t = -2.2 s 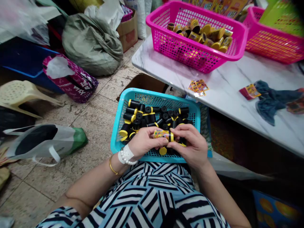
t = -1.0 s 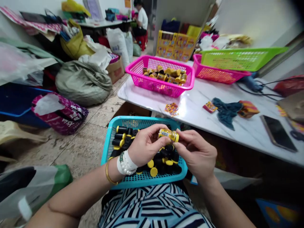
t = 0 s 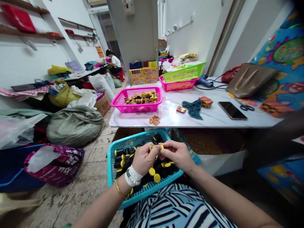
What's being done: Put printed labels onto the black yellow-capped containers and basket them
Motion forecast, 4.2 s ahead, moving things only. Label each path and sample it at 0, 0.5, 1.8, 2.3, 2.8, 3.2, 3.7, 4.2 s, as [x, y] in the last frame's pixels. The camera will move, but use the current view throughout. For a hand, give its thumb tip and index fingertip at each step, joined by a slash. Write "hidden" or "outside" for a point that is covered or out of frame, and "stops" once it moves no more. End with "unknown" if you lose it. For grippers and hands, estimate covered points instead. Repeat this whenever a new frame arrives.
labelled black container with yellow cap: [157, 148] [177, 153] [156, 161] [143, 161] [138, 152] [143, 148] hidden hidden
left hand: [159, 144]/[155, 155] [176, 143]/[171, 159] [152, 152]/[158, 159] [146, 165]/[150, 164] [140, 159]/[138, 152] [141, 158]/[143, 156] [134, 173]/[135, 171] [129, 170]/[130, 169]
right hand: [160, 149]/[159, 147] [181, 154]/[178, 155] [161, 162]/[161, 162] [148, 162]/[150, 164] [146, 157]/[138, 153] [151, 153]/[146, 153] [154, 117]/[151, 116] [155, 135]/[154, 133]

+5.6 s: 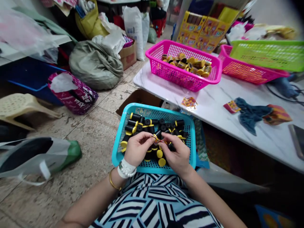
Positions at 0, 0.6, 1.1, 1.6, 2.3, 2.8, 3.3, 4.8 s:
printed yellow sleeve label: [158, 141] [158, 142] [157, 143] [158, 145] [159, 144] [159, 145] [158, 147] [160, 137]
left hand: [156, 138]/[156, 138] [152, 139]/[152, 139] [150, 143]/[151, 145] [153, 146]/[155, 146] [152, 143]/[155, 144] [152, 142]/[154, 145] [154, 143]/[152, 144] [158, 133]/[153, 137]
right hand: [160, 145]/[161, 135] [161, 136]/[161, 148] [161, 139]/[163, 151] [162, 141]/[163, 153] [161, 143]/[162, 151] [161, 144]/[159, 150] [155, 148]/[155, 149] [175, 146]/[174, 137]

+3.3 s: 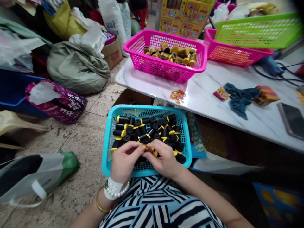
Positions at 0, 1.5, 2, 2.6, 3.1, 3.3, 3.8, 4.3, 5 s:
printed yellow sleeve label: [149, 149] [149, 138] [148, 140] [152, 141] [153, 143] [153, 143] [161, 148] [162, 148] [152, 146]
black container with yellow cap: hidden [161, 144] [158, 142] [157, 142] [155, 143] [155, 143] [163, 149] [163, 147] [153, 146]
left hand: [145, 146]/[143, 147] [146, 134]/[143, 140] [146, 135]/[144, 138] [148, 141]/[146, 133] [156, 139]/[158, 140] [159, 142]/[159, 141] [168, 149]/[168, 146] [163, 149]/[164, 144] [159, 147]/[156, 147]
right hand: [146, 151]/[147, 152] [165, 146]/[164, 137] [160, 147]/[159, 138] [159, 148]/[159, 137] [158, 150]/[161, 138] [159, 151]/[161, 140] [169, 144]/[166, 143] [171, 135]/[163, 133] [166, 136]/[156, 133]

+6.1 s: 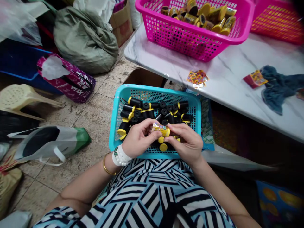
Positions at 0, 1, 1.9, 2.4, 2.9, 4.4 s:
printed yellow sleeve label: hidden hidden hidden [200, 75] [214, 82] [159, 140]
left hand: [163, 133]/[163, 127] [163, 120]/[161, 129] [158, 132]/[159, 134] [164, 131]/[164, 135] [162, 131]/[163, 135] [152, 138]/[157, 143]
right hand: [165, 138]/[168, 127] [164, 135]/[163, 128] [184, 124]/[179, 121] [191, 86]/[195, 80] [212, 87]/[212, 90] [164, 131]/[168, 128]

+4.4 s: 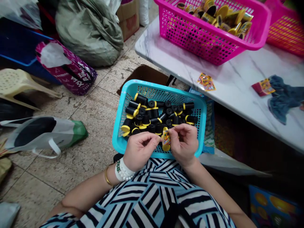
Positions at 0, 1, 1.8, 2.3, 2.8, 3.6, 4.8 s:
printed yellow sleeve label: [166, 139] [160, 134] [161, 129] [165, 131] [166, 127] [167, 127] [170, 128]
black container with yellow cap: [189, 106] [189, 106] [187, 108] [180, 128] [180, 129] [180, 130] [184, 126]
left hand: [160, 137]/[163, 142] [160, 135]/[160, 137] [155, 128]/[153, 130] [166, 125]/[161, 129] [167, 124]/[163, 126] [168, 124]/[164, 125] [170, 128]/[167, 129]
right hand: [170, 131]/[175, 128] [163, 132]/[163, 119] [191, 110]/[189, 108] [180, 131]/[182, 123] [178, 131]/[180, 124] [178, 132]/[180, 126] [182, 129]/[183, 120]

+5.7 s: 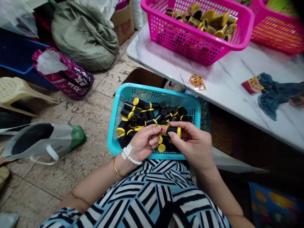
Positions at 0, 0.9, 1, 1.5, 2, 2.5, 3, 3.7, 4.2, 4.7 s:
printed yellow sleeve label: [163, 130] [154, 132] [153, 133] [165, 133] [167, 137] [174, 129] [175, 114] hidden hidden hidden
black container with yellow cap: [174, 132] [163, 136] [161, 134] [168, 134] [169, 137] [177, 131] [177, 115] hidden hidden hidden
left hand: [163, 128]/[160, 130] [161, 135]/[161, 132] [163, 135]/[161, 130] [166, 130]/[166, 132] [171, 144]/[174, 134] [178, 120]/[178, 126] [174, 99]/[174, 118] [159, 106]/[159, 114] [177, 104]/[173, 111] [168, 102]/[166, 109]
right hand: [169, 134]/[170, 124] [165, 144]/[166, 126] [167, 141]/[168, 125] [172, 141]/[173, 127] [171, 143]/[173, 134] [184, 135]/[182, 127] [174, 119]/[173, 111] [200, 83]/[200, 80] [198, 82]/[199, 82] [204, 81]/[204, 80]

